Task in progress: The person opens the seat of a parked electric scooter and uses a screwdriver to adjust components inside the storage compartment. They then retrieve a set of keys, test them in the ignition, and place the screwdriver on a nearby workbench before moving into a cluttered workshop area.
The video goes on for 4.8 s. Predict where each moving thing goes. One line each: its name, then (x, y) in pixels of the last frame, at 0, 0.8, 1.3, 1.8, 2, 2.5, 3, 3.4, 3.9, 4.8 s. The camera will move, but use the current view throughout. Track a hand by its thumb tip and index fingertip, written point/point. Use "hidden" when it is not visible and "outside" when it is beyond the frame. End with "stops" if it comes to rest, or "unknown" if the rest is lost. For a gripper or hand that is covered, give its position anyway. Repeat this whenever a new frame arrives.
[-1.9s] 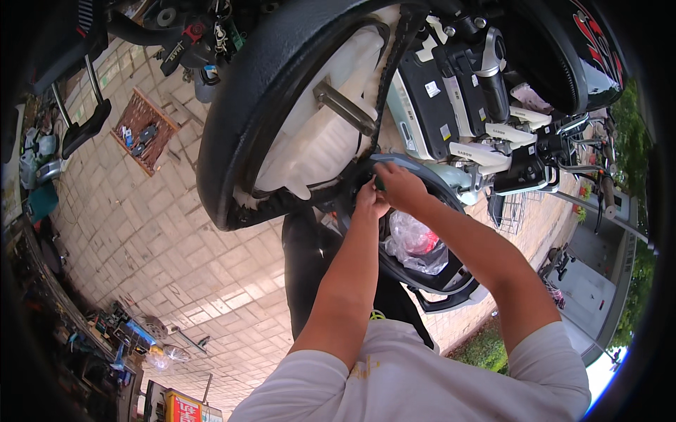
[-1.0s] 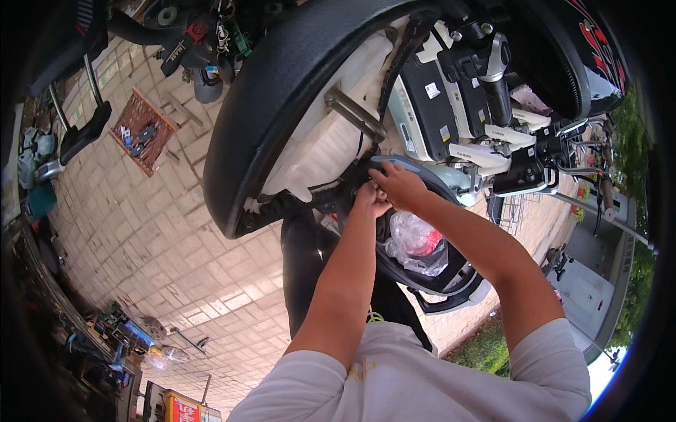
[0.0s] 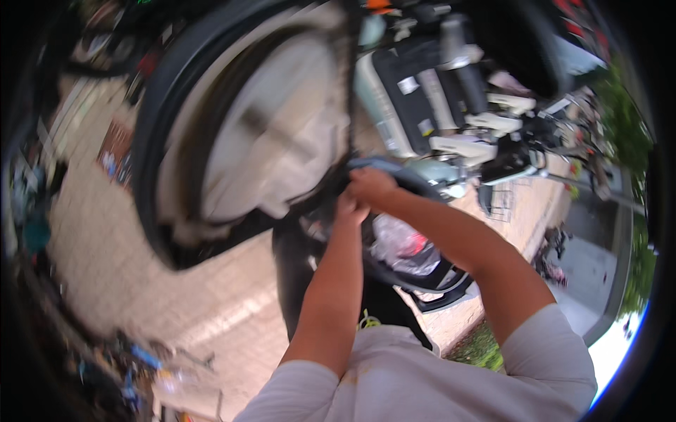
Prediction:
green-handled screwdriver: hidden hidden hidden hidden hidden (352, 211) hidden hidden hidden (457, 280)
left hand: (351, 184)/(354, 181) (333, 180)/(339, 174) (330, 178)/(338, 173) (337, 184)/(348, 179) (349, 192)/(357, 188) (342, 205)/(350, 199) (342, 206)/(352, 199) (313, 239)/(326, 231) (299, 255)/(309, 258) (64, 204)/(83, 165)
right hand: (358, 200)/(356, 191) (343, 192)/(341, 190) (340, 195)/(338, 192) (347, 185)/(349, 184) (347, 207)/(354, 199) (352, 217)/(351, 208) (350, 218)/(348, 209) (339, 215)/(342, 209) (338, 209)/(339, 201) (452, 283)/(458, 274)

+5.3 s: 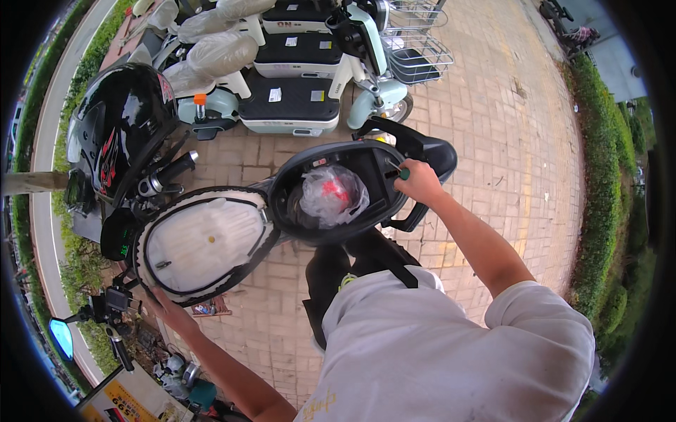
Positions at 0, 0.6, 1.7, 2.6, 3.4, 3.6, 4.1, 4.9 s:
green-handled screwdriver: (404, 173) hidden (414, 191) (412, 190) (404, 186) (390, 188) (360, 191) (313, 197)
black scooter seat with white underside: (201, 245) (232, 217) (244, 219) (225, 229) (207, 242) (201, 245) stops
left hand: (154, 289)/(145, 285) (267, 245)/(219, 220) (266, 260)/(229, 232) (233, 267)/(189, 243) (175, 279)/(146, 264) (154, 285)/(133, 275) (190, 283)/(172, 277) (360, 201)/(352, 193)
right hand: (399, 182)/(402, 169) (376, 164)/(375, 158) (413, 201)/(416, 191) (409, 200)/(414, 192) (407, 194)/(412, 189) (413, 199)/(411, 192) (409, 193)/(412, 190) (324, 204)/(316, 193)

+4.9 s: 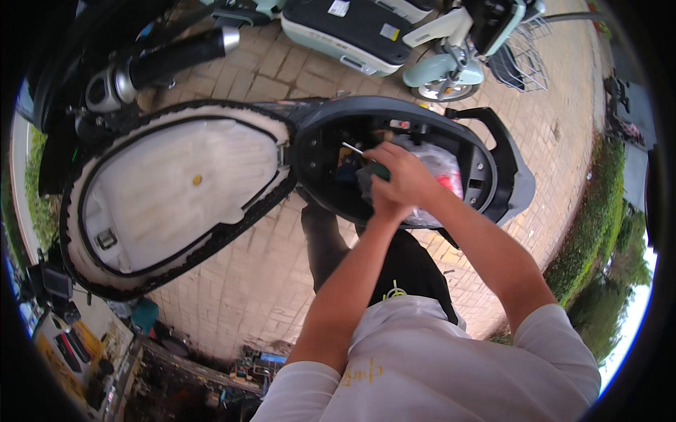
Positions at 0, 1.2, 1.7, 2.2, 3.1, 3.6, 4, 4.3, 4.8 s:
green-handled screwdriver: (376, 168) (390, 177) (388, 177) (396, 202) (379, 185) (372, 178) stops
clear plastic bag with red contents: (433, 177) (449, 195) (449, 196) (385, 175) stops
gray cloth with tan trim: (365, 179) (384, 183) (382, 187) (333, 149) stops
bunch of silver keys with metal clip: hidden hidden (311, 174) (293, 226) (283, 242) (281, 271) (281, 330) (292, 381) outside
left hand: (412, 184)/(402, 168) (350, 159)/(346, 162) (307, 174)/(309, 169) (282, 214)/(285, 210) (257, 229)/(275, 216) (274, 288)/(275, 244) (283, 350)/(249, 312) (277, 395)/(248, 379) outside
right hand: (382, 180)/(376, 160) (393, 188)/(391, 174) (392, 188)/(390, 174) (394, 205)/(389, 191) (371, 183)/(360, 157) (281, 297)/(273, 259) (302, 332)/(288, 317) (316, 364)/(302, 368) outside/(296, 421)

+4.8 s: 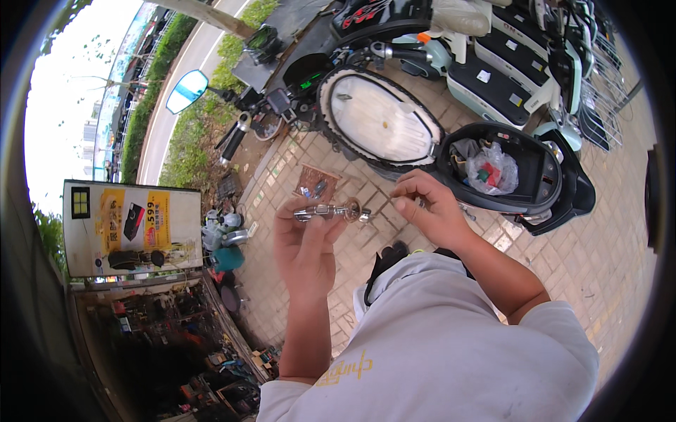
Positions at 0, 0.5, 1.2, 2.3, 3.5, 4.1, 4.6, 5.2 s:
bunch of silver keys with metal clip: (336, 213) (291, 219) (271, 222) (297, 197) (304, 158) (306, 170) (292, 213) (279, 208)
left hand: (316, 220)/(303, 199) (261, 222)/(262, 205) (258, 217)/(262, 210) (278, 204)/(278, 193) (296, 168)/(299, 160) (290, 178)/(295, 173) (281, 208)/(291, 205) (269, 203)/(275, 204)
right hand: (393, 204)/(392, 196) (318, 230)/(309, 211) (280, 204)/(283, 204) (310, 167)/(307, 188) (306, 149)/(306, 157) (318, 159)/(317, 161) (333, 132)/(338, 126) (326, 103)/(329, 97)

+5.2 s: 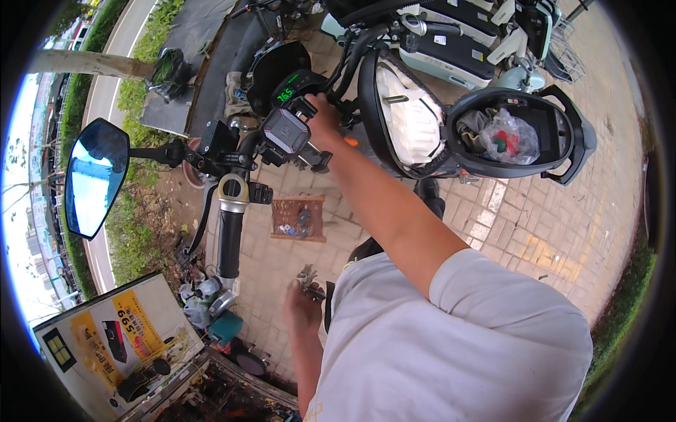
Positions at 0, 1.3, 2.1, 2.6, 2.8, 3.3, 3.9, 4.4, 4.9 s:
bunch of silver keys with metal clip: (311, 283) (313, 279) (305, 239) (445, 231) (448, 217) (509, 225) (522, 236) stops
keys with black strap and green tag: hidden hidden (395, 229) (488, 215) (518, 197) (545, 204) (546, 228) (541, 232) (543, 237)
left hand: (294, 283)/(301, 279) (298, 278)/(306, 273) (315, 250)/(321, 243) (472, 235)/(447, 197) (482, 230)/(458, 206) (521, 224)/(514, 212) (522, 236)/(527, 227) (522, 242)/(524, 233) (529, 245)/(528, 229)
right hand: (304, 116)/(306, 106) (316, 99)/(320, 99) (405, 185)/(388, 191) (505, 181)/(486, 179) (538, 168)/(522, 169) (562, 202)/(552, 195) (555, 237)/(552, 228) (547, 241)/(545, 227) (549, 244)/(533, 233)

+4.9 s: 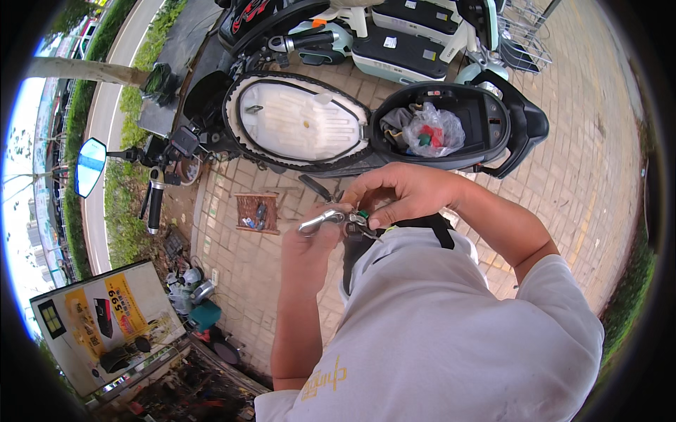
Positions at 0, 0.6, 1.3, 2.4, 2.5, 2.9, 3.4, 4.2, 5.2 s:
bunch of silver keys with metal clip: (328, 216) (329, 204) (352, 220) (350, 230) (352, 230) (350, 233) (344, 230) (347, 223) (351, 227)
keys with black strap and green tag: (363, 218) (370, 196) (378, 216) (378, 219) (381, 220) (377, 218) (372, 223) stops
left hand: (335, 223)/(345, 209) (327, 207)/(338, 190) (370, 222)/(364, 209) (373, 234)/(361, 220) (371, 236)/(363, 221) (356, 242)/(357, 220) (357, 242)/(352, 229) (360, 235)/(357, 226) (357, 238)/(359, 234)
right hand: (373, 226)/(348, 212) (375, 205)/(362, 180) (386, 207)/(385, 204) (387, 213)/(386, 209) (390, 217)/(386, 211) (390, 219)/(381, 207) (388, 226)/(383, 217) (391, 233)/(383, 233) (399, 223)/(399, 218)

